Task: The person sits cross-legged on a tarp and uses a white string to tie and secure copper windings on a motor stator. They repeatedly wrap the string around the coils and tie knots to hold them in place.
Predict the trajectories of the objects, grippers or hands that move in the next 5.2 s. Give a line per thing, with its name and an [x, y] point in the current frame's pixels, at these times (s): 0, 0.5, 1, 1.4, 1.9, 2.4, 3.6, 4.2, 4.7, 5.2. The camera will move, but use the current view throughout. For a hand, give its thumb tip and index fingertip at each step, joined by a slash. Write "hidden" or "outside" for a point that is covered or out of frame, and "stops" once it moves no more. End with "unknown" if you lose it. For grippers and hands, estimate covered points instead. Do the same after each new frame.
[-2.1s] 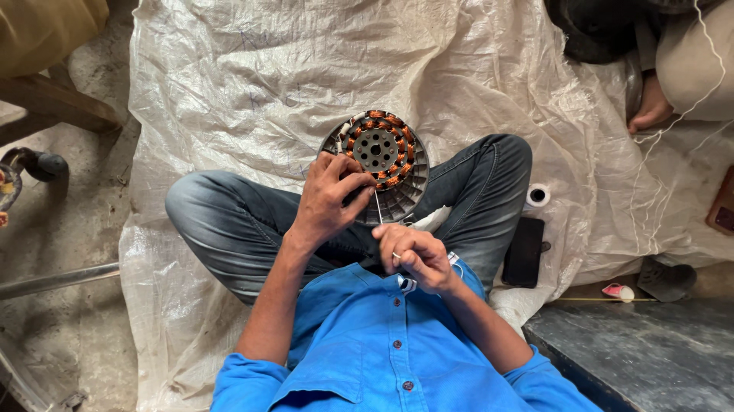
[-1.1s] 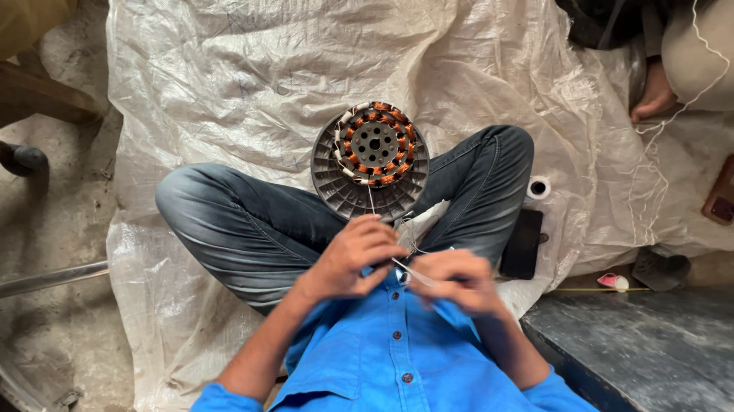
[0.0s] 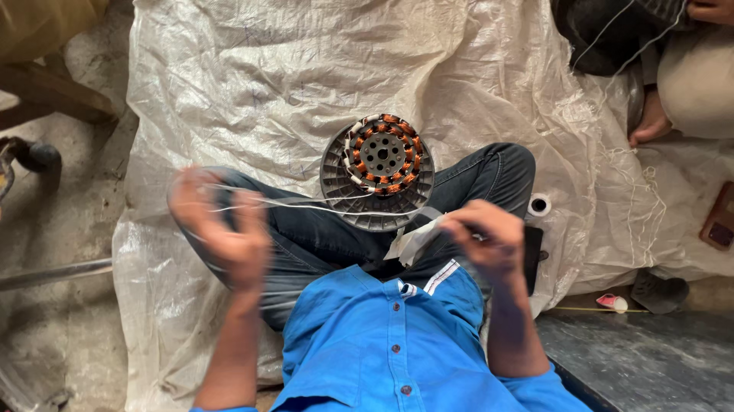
white string: [327, 207] [346, 210] [302, 213] [345, 213] [323, 199] [329, 194] [281, 186] [309, 187] [305, 184] [311, 188]
left hand: [258, 197]/[210, 177] [271, 198]/[285, 193] [407, 266]/[409, 226] [284, 214]/[293, 207] [412, 247]/[409, 215] [399, 259]/[403, 253] [350, 174]/[348, 166] [386, 181]/[386, 163] [369, 193]/[366, 185] [390, 200]/[392, 194]
right hand: [442, 220]/[446, 216] [420, 240]/[422, 236] [403, 250]/[403, 245] [443, 228]/[439, 223] [408, 246]/[406, 232] [433, 204]/[435, 191] [422, 203]/[419, 191] [412, 205]/[416, 198] [421, 201]/[425, 196] [420, 202]/[425, 195]

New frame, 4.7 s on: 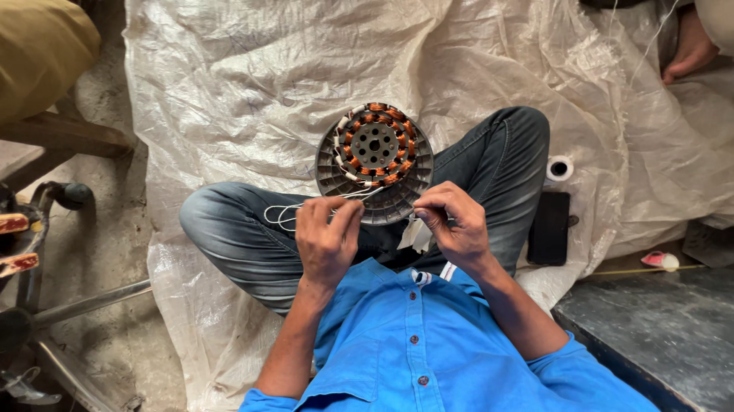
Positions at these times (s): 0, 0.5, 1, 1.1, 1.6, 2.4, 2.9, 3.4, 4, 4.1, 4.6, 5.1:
white string: [292, 213] [299, 215] [302, 218] [303, 218] [308, 216] [283, 218] [283, 219] [281, 220] [287, 220] [293, 220] [361, 232] [347, 227]
left hand: [362, 208]/[356, 202] [385, 212]/[385, 207] [392, 238]/[390, 229] [388, 230]/[392, 229] [369, 228]/[374, 232] [369, 202]/[358, 198] [370, 205]/[354, 193] [357, 196]/[347, 187] [376, 207]/[369, 201] [377, 216]/[370, 211] [394, 274]/[397, 252] [381, 268]/[393, 259]
right hand: [415, 211]/[419, 205] [415, 212]/[418, 205] [395, 220]/[396, 212] [404, 212]/[405, 204] [398, 224]/[401, 212] [394, 176]/[400, 175] [386, 168]/[389, 164] [379, 157]/[384, 155] [375, 171]/[380, 159] [377, 187]/[379, 170] [360, 305]/[351, 293] [414, 261]/[415, 243]

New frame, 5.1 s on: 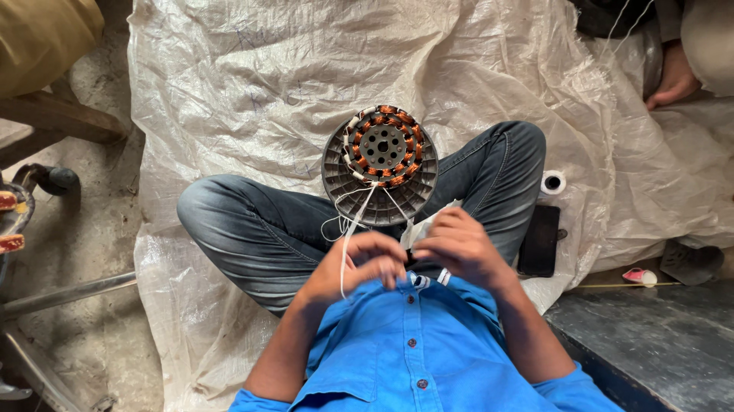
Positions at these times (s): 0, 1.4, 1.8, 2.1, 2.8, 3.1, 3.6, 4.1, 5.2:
white string: [353, 223] [365, 203] [390, 246] [367, 201] [372, 205] [385, 227] [389, 250] [391, 237] [385, 229]
left hand: [387, 266]/[398, 257] [361, 220]/[375, 226] [361, 217]/[376, 223] [362, 219]/[378, 227] [371, 226]/[383, 232] [368, 229]/[379, 228] [363, 208]/[381, 204] [375, 151]/[372, 133] [371, 196]/[378, 180]
right hand: [418, 261]/[419, 243] [379, 209]/[388, 198] [393, 299]/[391, 294] [381, 207]/[390, 200] [381, 211]/[392, 196] [402, 282]/[404, 274] [390, 216]/[386, 204] [390, 211]/[394, 204] [380, 167]/[384, 162]

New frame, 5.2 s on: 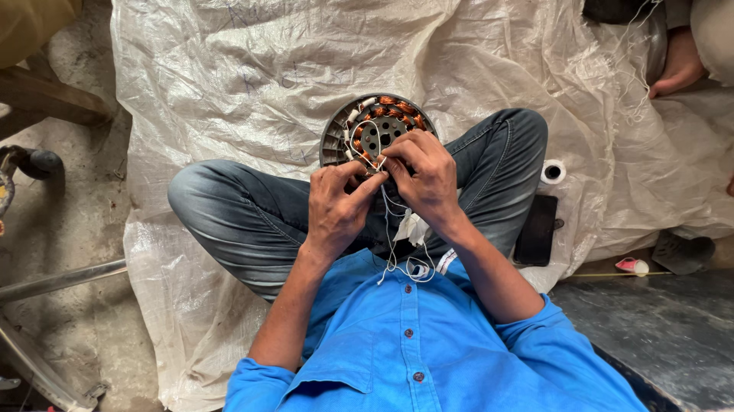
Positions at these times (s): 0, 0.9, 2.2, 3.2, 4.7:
white string: [388, 223] [419, 252] [395, 196] [393, 201] [387, 252]
left hand: [374, 189]/[382, 173] [372, 191]/[380, 178] [371, 186]/[376, 173] [358, 234]/[366, 223] [380, 255]/[377, 249]
right hand: [384, 159]/[388, 154] [446, 313]/[438, 295] [405, 205]/[407, 207] [406, 236]/[410, 236] [389, 262]/[387, 244]

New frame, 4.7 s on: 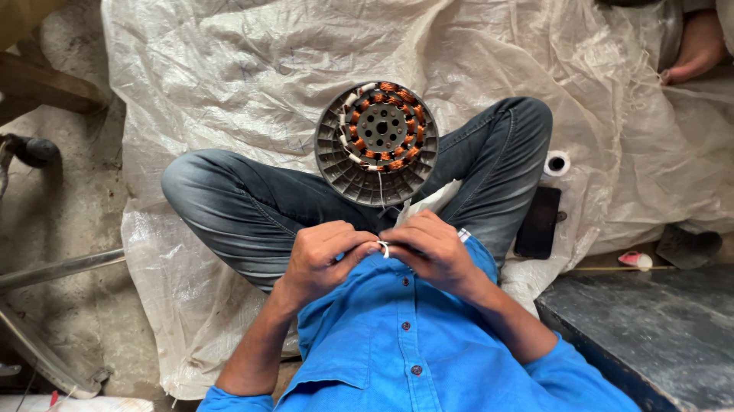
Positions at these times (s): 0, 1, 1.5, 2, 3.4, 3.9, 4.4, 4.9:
white string: [383, 243] [385, 207] [380, 197] [380, 202] [427, 236] [427, 235] [424, 233] [429, 236]
left hand: [376, 245]/[373, 239] [380, 221]/[385, 223] [389, 220]/[388, 219] [370, 215]/[378, 229] [386, 193]/[378, 192] [377, 193]/[369, 193] [359, 175]/[350, 172] [374, 186]/[376, 175]
right hand: [385, 253]/[384, 234] [414, 218]/[417, 208] [388, 227]/[386, 200] [409, 221]/[408, 215] [397, 151]/[401, 145] [388, 145]/[388, 138] [380, 145]/[384, 136] [378, 152]/[384, 141]

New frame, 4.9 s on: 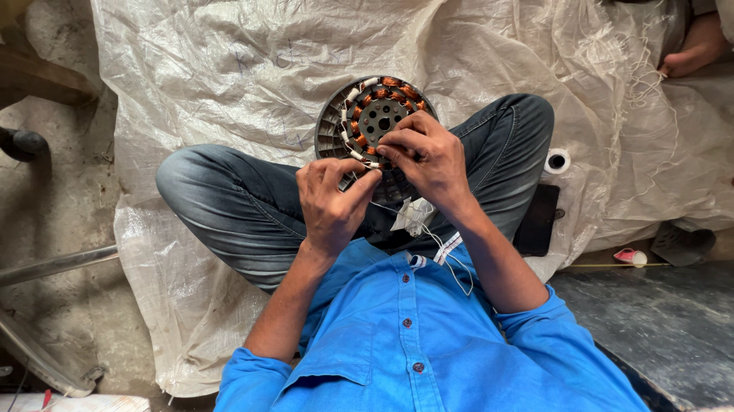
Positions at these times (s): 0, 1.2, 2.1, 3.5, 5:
white string: [430, 235] [393, 203] [481, 186] [375, 195] [421, 242]
left hand: [375, 184]/[376, 173] [399, 255]/[412, 244] [356, 207]/[378, 213] [372, 223]/[391, 232] [374, 182]/[374, 166]
right hand: [379, 149]/[384, 138] [399, 262]/[393, 236] outside/[722, 207] [386, 205]/[393, 199] [392, 188]/[382, 174]

